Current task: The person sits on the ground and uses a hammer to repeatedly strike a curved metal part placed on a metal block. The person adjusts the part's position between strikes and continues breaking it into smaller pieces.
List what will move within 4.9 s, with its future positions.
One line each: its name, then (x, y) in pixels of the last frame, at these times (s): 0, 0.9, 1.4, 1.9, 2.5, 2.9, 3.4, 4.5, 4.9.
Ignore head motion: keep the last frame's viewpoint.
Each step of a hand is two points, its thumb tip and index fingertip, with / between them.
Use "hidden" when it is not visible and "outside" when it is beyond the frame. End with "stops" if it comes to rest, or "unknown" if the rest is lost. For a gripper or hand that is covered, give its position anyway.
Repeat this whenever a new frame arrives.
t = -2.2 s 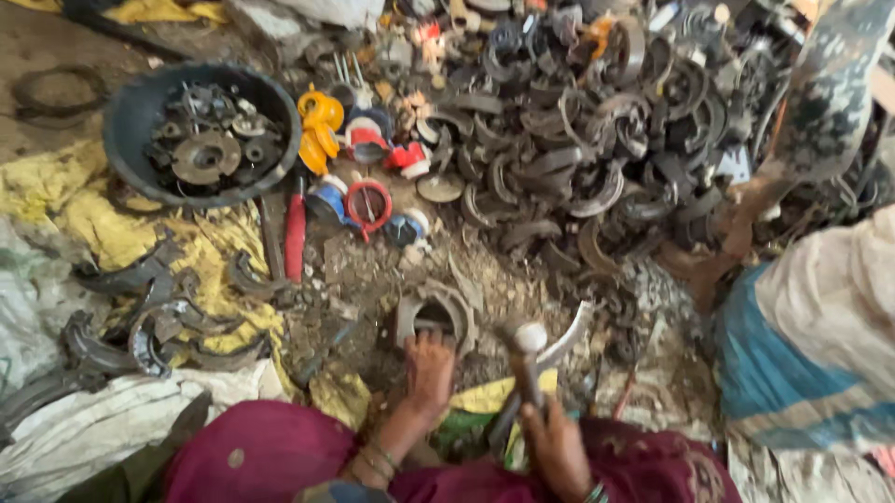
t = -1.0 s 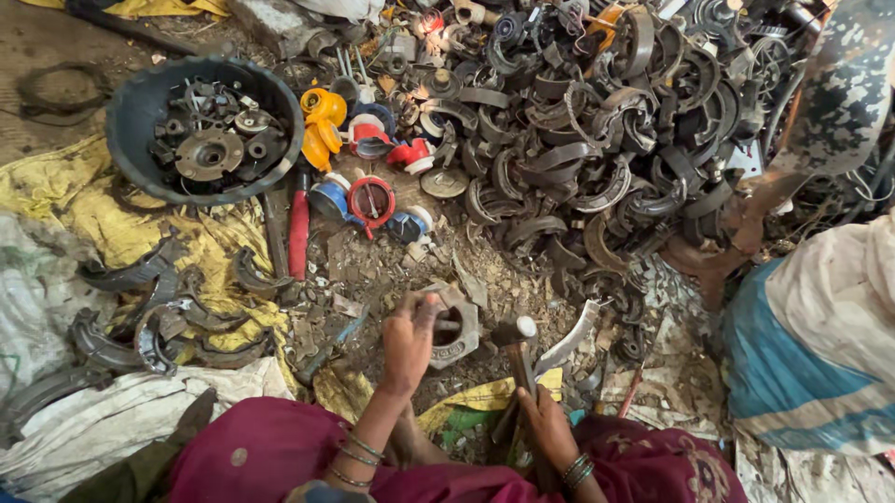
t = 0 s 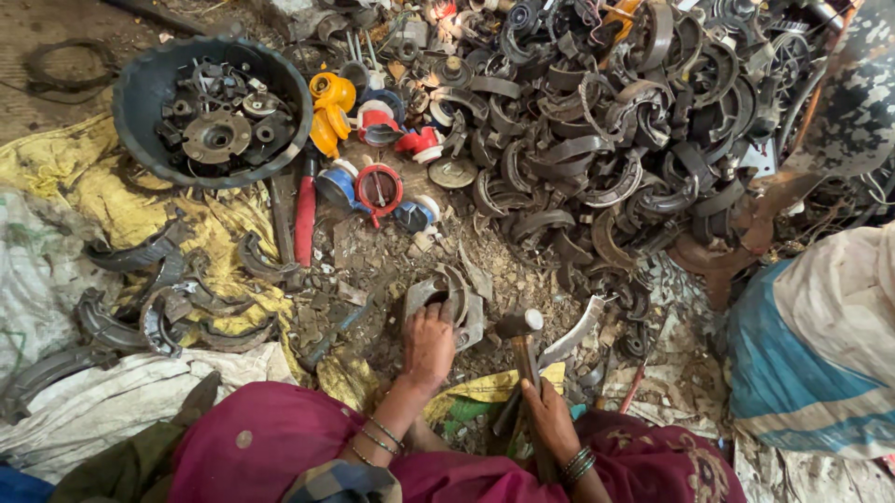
hammer with wooden handle: (527, 352) (534, 345) (543, 328) (714, 323) (608, 320) (512, 340) (580, 318) (610, 328) (516, 345)
curved metal brake shoe: (456, 293) (469, 304) (467, 306) (468, 306) (464, 304) (457, 307) (470, 305) (468, 301) (459, 296)
left hand: (456, 329)/(447, 302) (460, 347)/(457, 328) (456, 354)/(453, 348) (458, 348)/(458, 344) (457, 349)/(455, 337) (454, 352)/(452, 348) (459, 345)/(456, 340) stops
right hand: (527, 383)/(528, 389) (530, 380)/(529, 384) (542, 353)/(539, 355) (632, 357)/(625, 343) (590, 367)/(582, 355) (510, 372)/(516, 376) (545, 352)/(556, 327) (582, 369)/(579, 362) (518, 375)/(526, 372)

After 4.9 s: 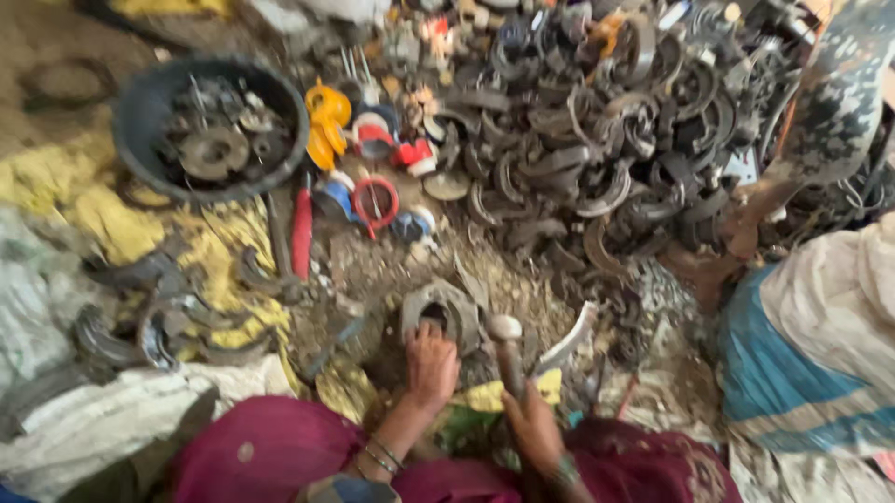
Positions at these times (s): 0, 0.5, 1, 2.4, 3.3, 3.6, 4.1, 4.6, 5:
hammer with wooden handle: (509, 358) (676, 359) (610, 371) (614, 368) (505, 370) (591, 363) (515, 366) (616, 404) (614, 424)
curved metal brake shoe: (453, 310) (462, 316) (460, 312) (460, 307) (461, 306) (462, 305) (460, 306) (476, 314) (476, 325)
left hand: (455, 364)/(449, 354) (447, 359)/(453, 339) (445, 350)/(451, 329) (447, 350)/(455, 327) (449, 344)/(457, 320) (451, 348)/(455, 322) (451, 351)/(458, 325) (471, 371)/(470, 338) (453, 384)/(462, 355)
right hand: (511, 387)/(518, 384) (621, 398)/(615, 380) (570, 410)/(571, 387) (563, 397)/(563, 389) (510, 404)/(517, 403) (569, 403)/(568, 387) (517, 403)/(520, 402) (604, 385)/(596, 391) (600, 405)/(604, 396)

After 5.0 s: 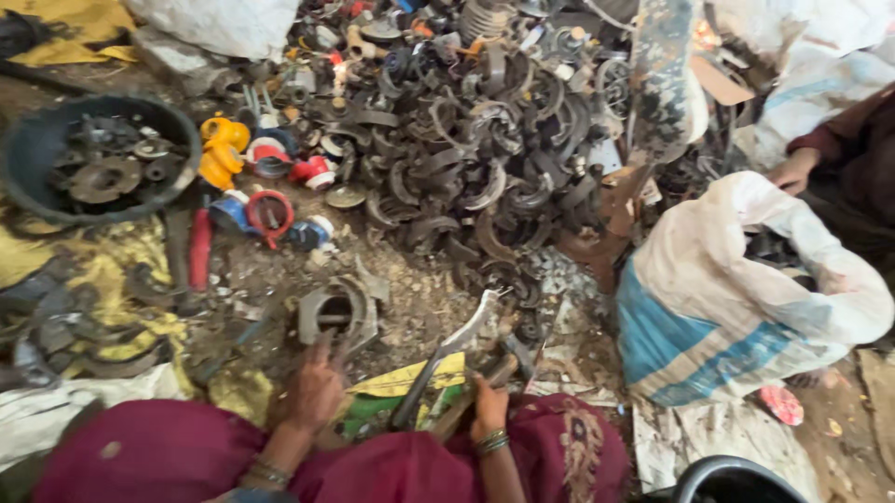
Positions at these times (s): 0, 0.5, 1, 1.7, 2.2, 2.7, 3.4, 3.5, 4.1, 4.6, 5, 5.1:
curved machete with black handle: (445, 349) (445, 349) (445, 349) (445, 349) (445, 349) (429, 351) (447, 354) (448, 346) (398, 311) (400, 322) (409, 314) (408, 320)
left hand: (340, 366)/(345, 337) (334, 367)/(326, 338) (323, 353)/(308, 331) (386, 416)/(381, 393) (394, 420)/(374, 401) (400, 410)/(380, 411) (393, 393)/(386, 390) (367, 383)/(363, 374) (350, 392)/(346, 374) stops
right hand: (478, 367)/(485, 360) (652, 353)/(663, 325) (417, 397)/(420, 395) (419, 400)/(423, 399) (411, 409)/(422, 404) (407, 393)/(414, 391) (430, 366)/(426, 374) (426, 367)/(424, 375) (407, 361)/(417, 353) (416, 368)/(426, 358) stops

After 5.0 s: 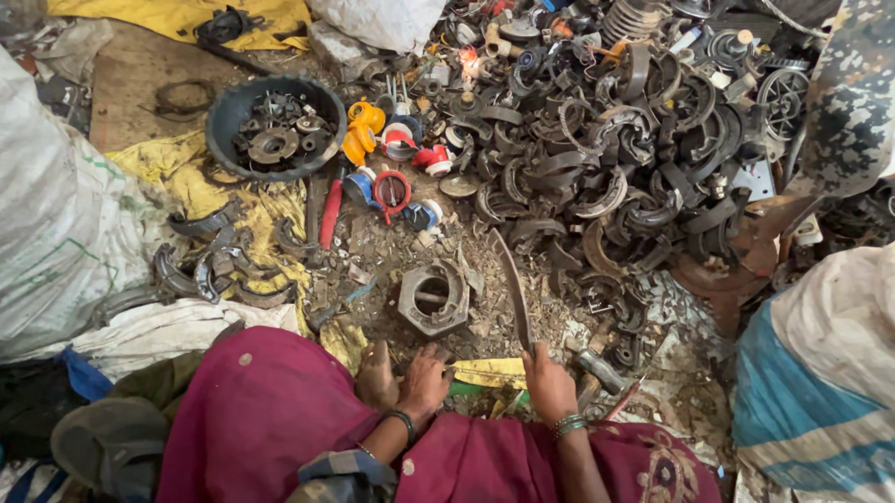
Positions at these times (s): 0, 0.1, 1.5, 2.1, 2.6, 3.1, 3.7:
curved machete with black handle: (519, 310) (517, 316) (517, 309) (520, 303) (481, 312) (497, 310) (517, 311)
left hand: (455, 368)/(449, 352) (455, 367)/(448, 352) (466, 311)/(446, 280) (453, 318)/(443, 295) (434, 317)/(441, 293) (440, 314)/(437, 317) (440, 312)/(440, 318)
right hand: (525, 359)/(537, 357) (524, 363)/(536, 359) (516, 349)/(529, 350) (509, 349)/(521, 349) (499, 368)/(506, 353) (502, 365)/(517, 335) (515, 359)/(529, 329)

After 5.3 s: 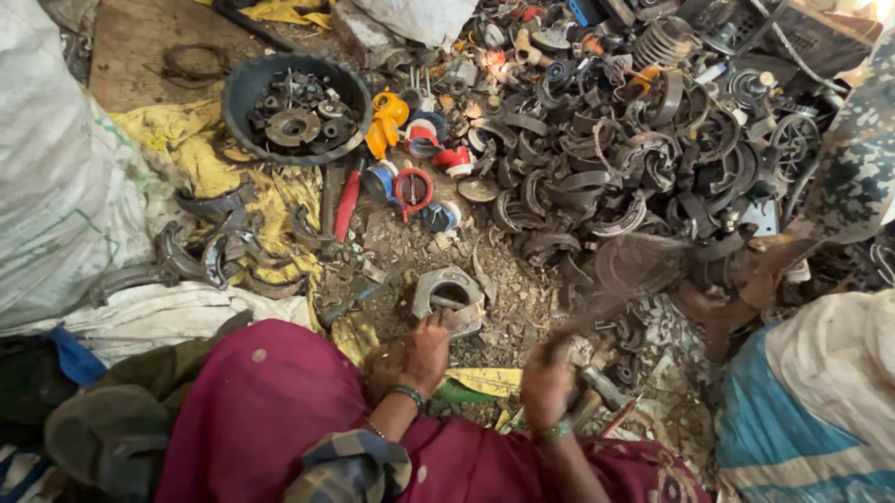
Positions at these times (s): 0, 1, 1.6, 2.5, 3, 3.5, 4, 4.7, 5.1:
curved machete with black handle: (601, 300) (679, 275) (674, 283) (529, 293) (729, 366) (739, 303) (611, 257) (717, 276) (521, 303)
right hand: (554, 367)/(555, 350) (572, 332)/(579, 331) (563, 342)/(572, 342) (512, 350)/(522, 350) (584, 334)/(580, 333) (599, 329)/(594, 331) (561, 343)/(558, 345) (585, 315)/(585, 317) (512, 349)/(522, 355)

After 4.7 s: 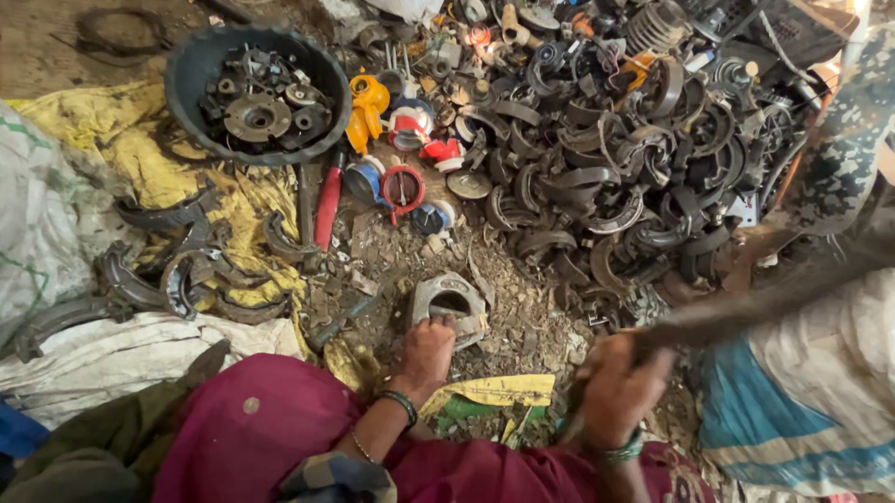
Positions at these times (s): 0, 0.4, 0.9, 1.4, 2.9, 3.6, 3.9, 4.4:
curved machete with black handle: (748, 310) (522, 316) (500, 316) (571, 302) (675, 274) (756, 356) (529, 322) (492, 327)
right hand: (607, 343)/(605, 343) (515, 366)/(524, 370) (509, 372)/(517, 359) (536, 372)/(544, 364) (579, 342)/(584, 339) (580, 372)/(580, 370) (513, 383)/(524, 377) (502, 386)/(514, 387)

